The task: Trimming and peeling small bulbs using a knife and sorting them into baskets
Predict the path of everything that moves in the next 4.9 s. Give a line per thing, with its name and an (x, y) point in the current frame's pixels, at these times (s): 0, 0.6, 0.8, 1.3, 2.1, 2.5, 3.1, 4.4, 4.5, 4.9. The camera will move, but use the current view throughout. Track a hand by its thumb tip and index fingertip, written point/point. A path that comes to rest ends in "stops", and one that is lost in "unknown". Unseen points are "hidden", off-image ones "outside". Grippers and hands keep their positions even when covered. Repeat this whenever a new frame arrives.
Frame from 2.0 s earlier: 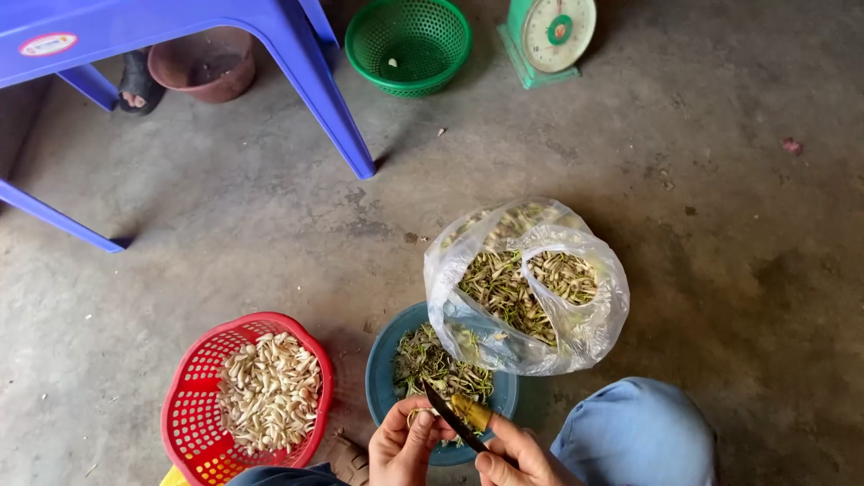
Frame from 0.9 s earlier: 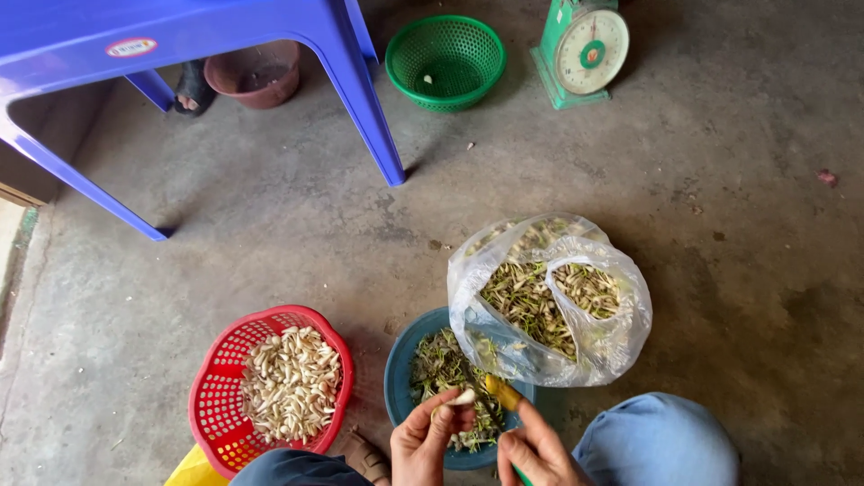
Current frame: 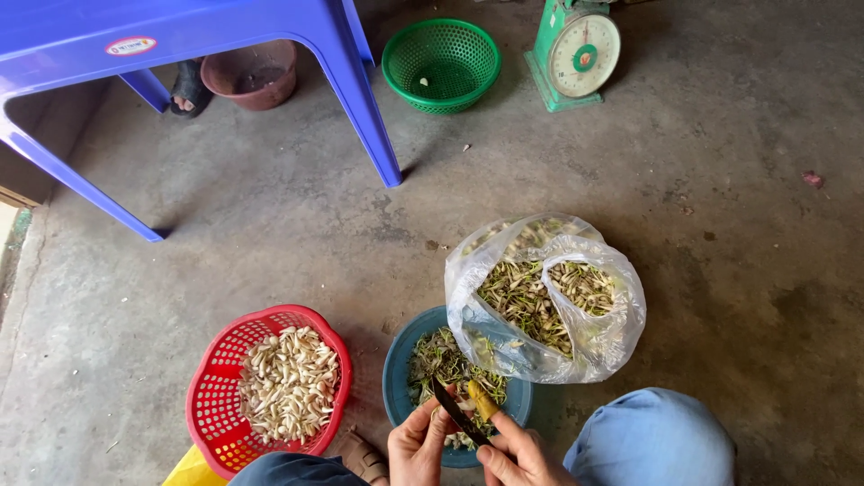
green-handled knife: (477, 435) (488, 432) (487, 430) (480, 436) (496, 423) (478, 435) (486, 432) (474, 447) (473, 447) (494, 445)
left hand: (447, 413)/(451, 394) (448, 416)/(453, 407) (440, 411)/(450, 401) (432, 409)/(442, 391) (453, 421)/(454, 411) (450, 416)/(445, 407) (454, 422)/(453, 413) (451, 436)/(457, 422) (450, 432)/(455, 422) (359, 412)/(365, 394)
right hand: (483, 455)/(476, 403) (490, 440)/(469, 407) (490, 437)/(468, 410) (486, 449)/(475, 405) (498, 424)/(480, 385) (483, 454)/(470, 409) (486, 442)/(472, 404) (480, 468)/(469, 428) (479, 467)/(469, 423) (494, 447)/(480, 403)

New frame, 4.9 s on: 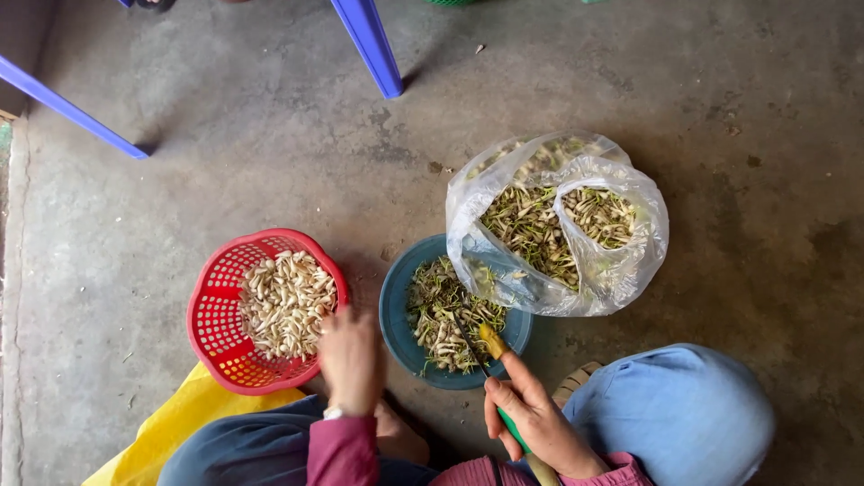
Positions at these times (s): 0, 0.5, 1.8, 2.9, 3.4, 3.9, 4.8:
small white bulb with stem: hidden (442, 319) (452, 355) (444, 349) stops
left hand: (357, 345)/(363, 327) (447, 324)/(440, 318) (454, 372)/(449, 360) (442, 356)/(447, 347) stops
right hand: (491, 387)/(478, 342) (500, 380)/(482, 341) (484, 390)/(465, 353) (483, 390)/(468, 351) (478, 391)/(462, 346) (485, 387)/(464, 348) (486, 390)/(460, 356)

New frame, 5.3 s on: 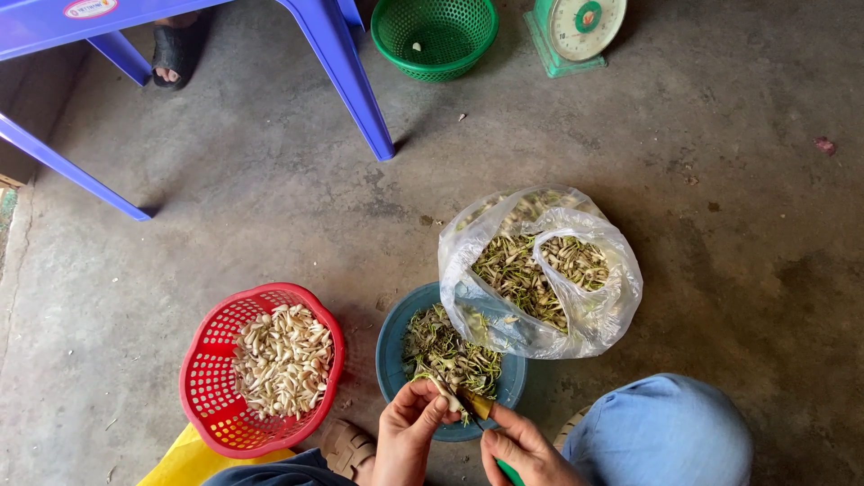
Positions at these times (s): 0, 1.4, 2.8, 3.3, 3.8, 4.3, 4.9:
small white bulb with stem: hidden hidden hidden hidden (420, 363) (446, 394) (447, 398)
left hand: (443, 404)/(442, 391) (449, 420)/(449, 388) (443, 420)/(449, 396) (393, 381)/(403, 379) (425, 364)/(419, 366) (444, 402)/(443, 388) (440, 407)/(443, 395)
right hand: (489, 439)/(467, 406) (494, 438)/(470, 410) (477, 446)/(465, 408) (487, 436)/(465, 403) (491, 422)/(467, 388) (475, 436)/(457, 392) (486, 438)/(461, 402)

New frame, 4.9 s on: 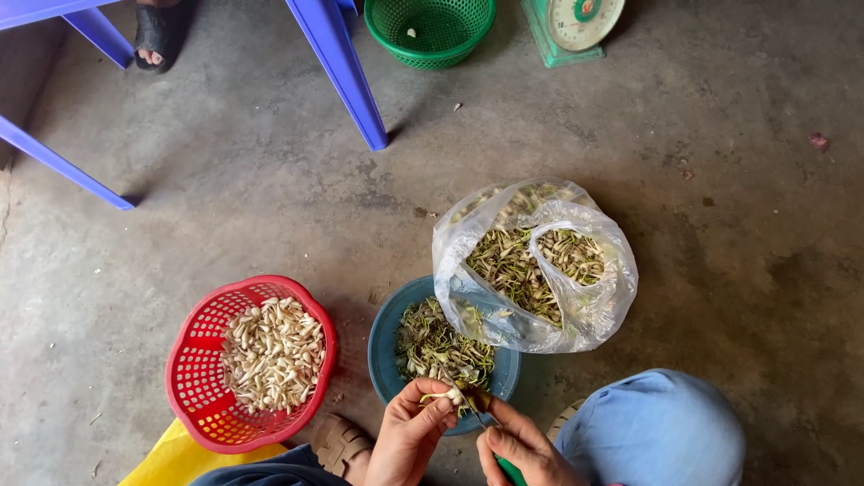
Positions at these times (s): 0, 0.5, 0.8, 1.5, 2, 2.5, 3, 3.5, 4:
right hand: (492, 437)/(465, 399) (491, 432)/(464, 395) (492, 424)/(471, 387) stops

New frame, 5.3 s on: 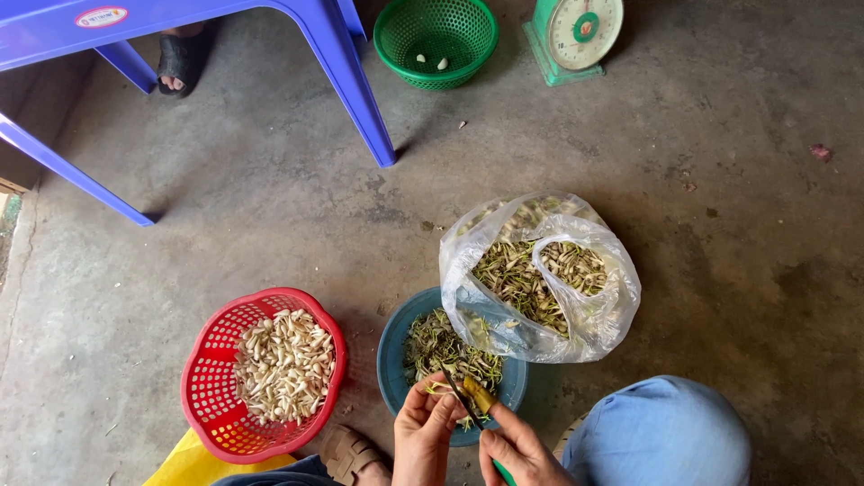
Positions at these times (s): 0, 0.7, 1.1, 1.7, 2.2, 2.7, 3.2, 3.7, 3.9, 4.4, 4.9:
green-handled knife: (481, 428) (499, 422) (491, 427) (488, 433) (473, 433) (469, 437) (491, 420) (494, 421) (496, 419) (490, 419) (502, 427)
small white bulb with stem: (445, 389) (451, 397) (460, 400) (454, 405) (440, 402) hidden hidden hidden hidden hidden hidden
left hand: (448, 401)/(444, 375) (452, 404)/(455, 386) (470, 409)/(471, 405) (424, 389)/(449, 401) (449, 421)/(445, 416) (442, 425)/(442, 429) (338, 394)/(333, 363) (420, 382)/(424, 375) (413, 375)/(415, 368) (432, 371)/(429, 364) (446, 366)/(443, 356)
right hand: (485, 440)/(469, 400) (503, 420)/(476, 384) (491, 426)/(465, 393) (487, 430)/(463, 401) (480, 446)/(469, 404) (476, 453)/(463, 411) (494, 425)/(484, 374) (497, 427)/(477, 392) (499, 425)/(479, 390) stops

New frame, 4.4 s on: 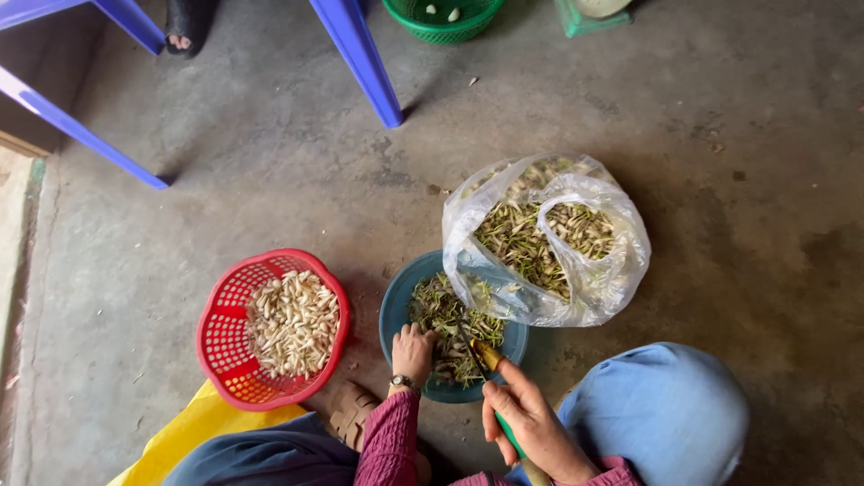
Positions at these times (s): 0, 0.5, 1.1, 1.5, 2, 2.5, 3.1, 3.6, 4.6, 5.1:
green-handled knife: (489, 385) (500, 392) (480, 407) (478, 407) (478, 407) (476, 398) (476, 404) (481, 394) (475, 393) (484, 396)
small white bulb with stem: hidden (443, 324) (446, 363) (445, 366) (445, 369) (445, 371) (455, 364) stops
left hand: (438, 336)/(435, 330) (448, 331)/(446, 322) (449, 378)/(441, 366) (448, 382)/(441, 369) (447, 383)/(440, 372) (448, 386)/(444, 375) (450, 374)/(451, 362) (451, 379)/(451, 356) (455, 371)/(452, 355) (447, 367)/(452, 361)
right hand: (500, 391)/(482, 356) (500, 390)/(480, 352) (484, 410)/(464, 369) (481, 408)/(460, 368) (481, 408)/(462, 371) (482, 407)/(462, 371) (475, 411)/(463, 360) (482, 403)/(467, 360) (475, 403)/(463, 360) (483, 404)/(470, 362)

